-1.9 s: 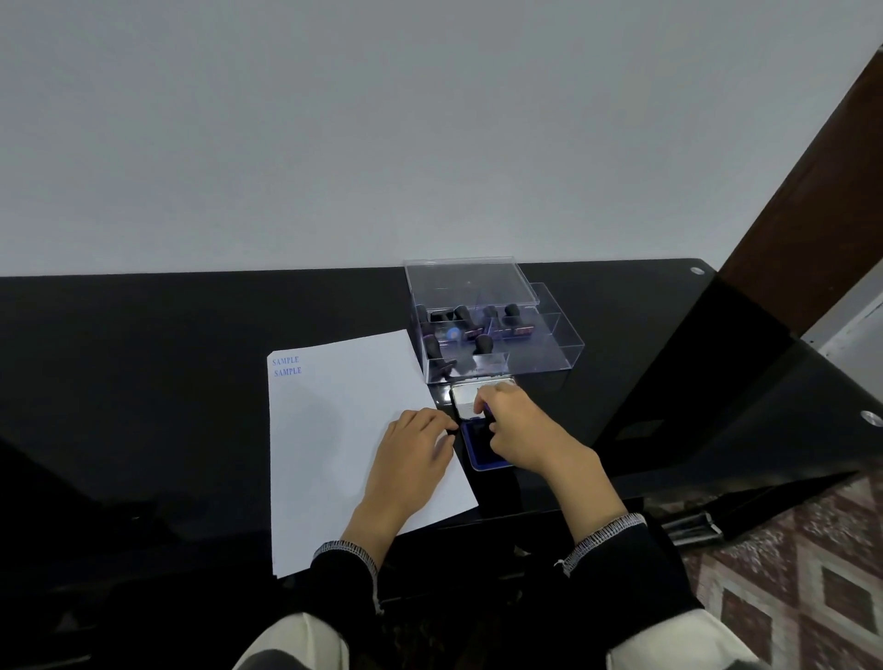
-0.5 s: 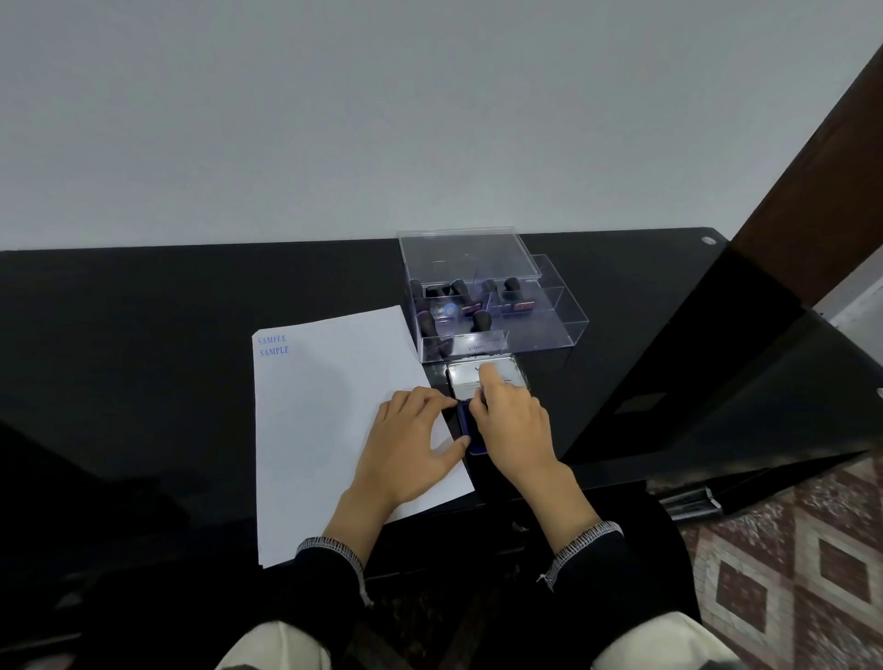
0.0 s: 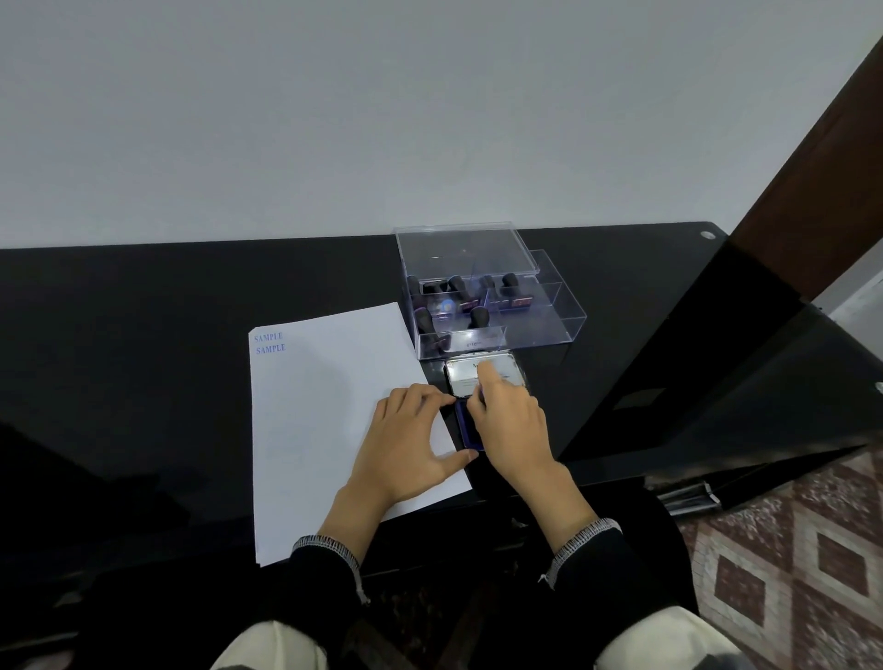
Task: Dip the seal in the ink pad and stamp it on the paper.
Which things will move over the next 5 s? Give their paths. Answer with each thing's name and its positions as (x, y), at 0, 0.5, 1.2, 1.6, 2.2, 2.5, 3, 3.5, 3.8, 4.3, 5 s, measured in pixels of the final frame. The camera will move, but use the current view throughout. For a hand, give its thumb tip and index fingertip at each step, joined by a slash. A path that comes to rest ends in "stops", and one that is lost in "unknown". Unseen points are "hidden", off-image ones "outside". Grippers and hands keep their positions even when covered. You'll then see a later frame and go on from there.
rubber stamp with purple and black handle: (481, 395) (482, 394) (482, 389) (485, 392) (484, 386) (486, 396) (482, 385) (538, 384) (503, 377) (444, 366) (357, 349)
left hand: (476, 447)/(455, 394) (473, 444)/(455, 394) (468, 432)/(455, 391) (436, 399)/(457, 388) (479, 446)/(456, 389) (478, 445)/(457, 388) (472, 441)/(455, 388) (453, 434)/(442, 396) (448, 435)/(435, 394) (405, 403)/(406, 382) (233, 394)/(243, 367)
right hand: (483, 387)/(486, 389) (481, 388)/(487, 392) (480, 382)/(487, 387) (479, 379)/(484, 393) (480, 374)/(486, 389) (480, 383)/(484, 396) (477, 374)/(482, 387) (523, 364)/(528, 398) (493, 380)/(502, 397) (497, 388)/(504, 399) (356, 337)/(363, 343)

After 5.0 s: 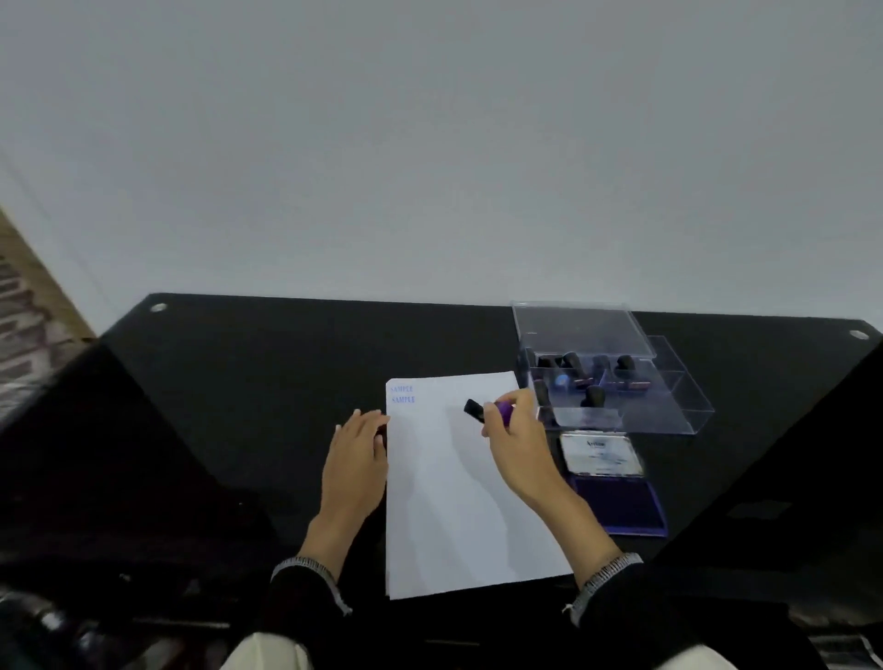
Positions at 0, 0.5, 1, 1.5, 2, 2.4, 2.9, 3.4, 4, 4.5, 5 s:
rubber stamp with purple and black handle: (488, 413) (416, 389) (404, 389) stops
left hand: (374, 435)/(383, 412) (386, 417)/(383, 394) (385, 420)/(381, 395) (385, 421)/(383, 398) (385, 421)/(382, 398) (385, 423)/(387, 398) (387, 424)/(379, 394) stops
right hand: (489, 402)/(493, 408) (408, 375)/(413, 377) (391, 374)/(401, 376) (388, 379)/(398, 376) stops

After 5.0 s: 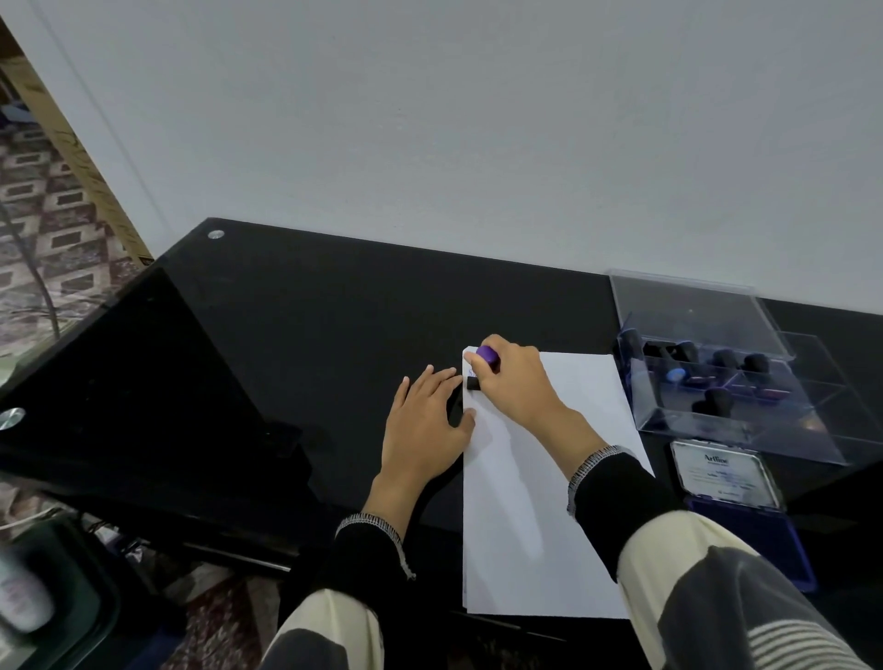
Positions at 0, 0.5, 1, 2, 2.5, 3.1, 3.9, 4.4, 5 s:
rubber stamp with purple and black handle: (481, 366) (482, 367) (554, 365) (713, 409) (791, 513) (750, 505) (740, 493) (752, 526) (747, 509)
left hand: (469, 402)/(457, 366) (470, 403)/(458, 367) (470, 404)/(461, 369) (583, 420)/(588, 400) (677, 514)/(676, 488) (676, 518)/(677, 486) (719, 563)/(692, 488) (724, 565)/(694, 488) (714, 562)/(691, 487)
right hand: (470, 353)/(479, 344) (471, 351)/(479, 345) (576, 349)/(558, 363) (715, 391)/(705, 401) (776, 490)/(764, 501) (732, 488)/(735, 494) (723, 473)/(730, 489) (732, 509)/(732, 512) (730, 492)/(735, 505)

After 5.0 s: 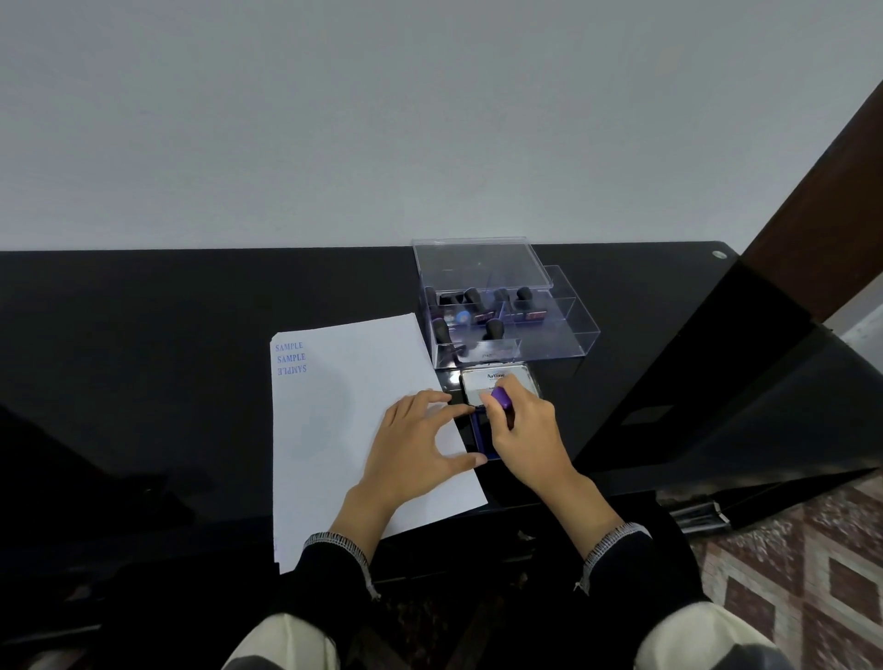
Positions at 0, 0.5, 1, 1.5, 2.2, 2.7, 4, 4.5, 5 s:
rubber stamp with purple and black handle: (501, 403) (498, 393) (500, 399) (501, 410) (498, 396) (497, 398) (356, 368) (289, 352) (291, 361)
left hand: (485, 451)/(471, 401) (484, 450)/(470, 401) (485, 451)/(471, 401) (485, 451)/(471, 401) (484, 451)/(471, 401) (485, 451)/(471, 400) (277, 393)/(284, 377) (276, 396)/(263, 374) (273, 398)/(263, 375)
right hand: (488, 394)/(493, 403) (483, 381)/(490, 392) (488, 392)/(493, 401) (490, 402)/(491, 408) (486, 386)/(494, 400) (488, 390)/(492, 402) (358, 362)/(355, 358) (277, 347)/(286, 341) (277, 357)/(287, 339)

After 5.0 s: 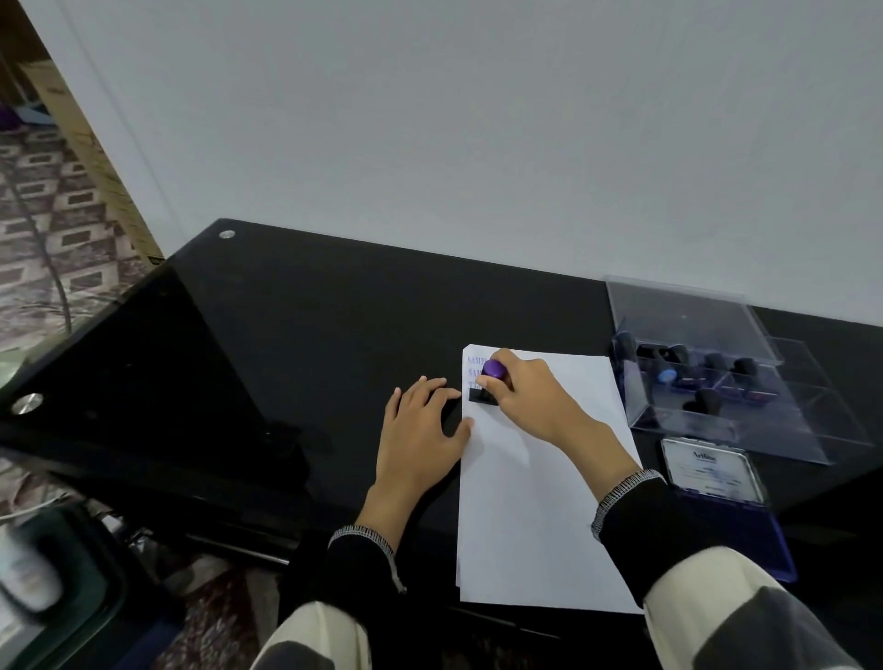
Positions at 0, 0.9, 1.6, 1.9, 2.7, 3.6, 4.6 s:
rubber stamp with purple and black handle: (488, 380) (484, 384) (483, 380) (484, 385) (547, 372) (613, 375) (775, 506)
left hand: (466, 413)/(457, 385) (466, 414)/(457, 386) (466, 413)/(456, 387) (467, 414)/(456, 387) (467, 415)/(457, 391) (487, 405)/(497, 394) (725, 568)/(689, 472)
right hand: (480, 373)/(487, 357) (477, 383)/(485, 361) (476, 372)/(484, 355) (476, 384)/(485, 364) (560, 362)/(548, 369) (627, 374)/(620, 369) (762, 496)/(761, 499)

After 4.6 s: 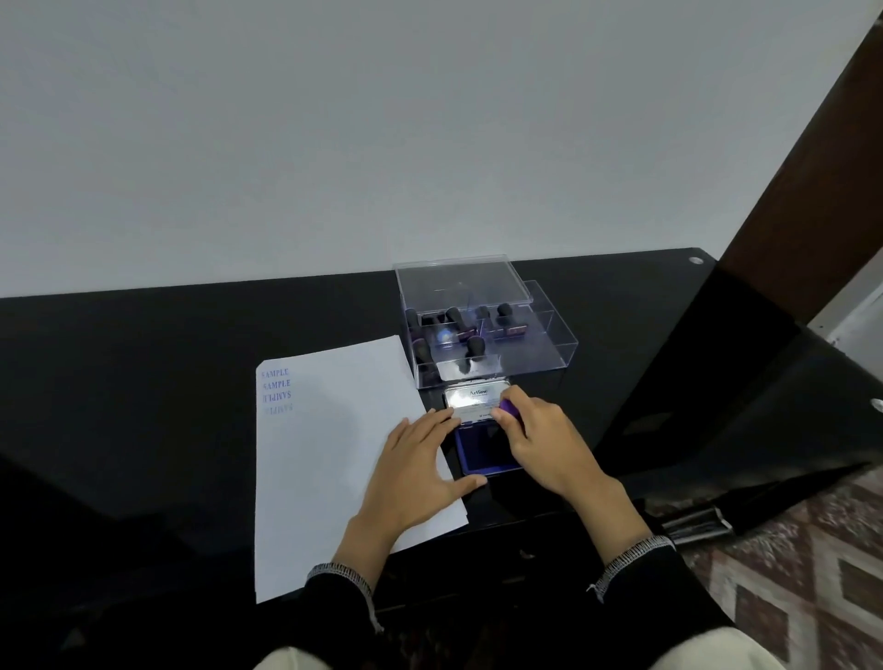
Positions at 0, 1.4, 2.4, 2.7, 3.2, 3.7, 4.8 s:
left hand: (487, 474)/(459, 409) (476, 458)/(461, 412) (463, 446)/(453, 412) (463, 446)/(453, 413) (463, 446)/(453, 413) (463, 446)/(453, 414) (458, 441)/(450, 416)

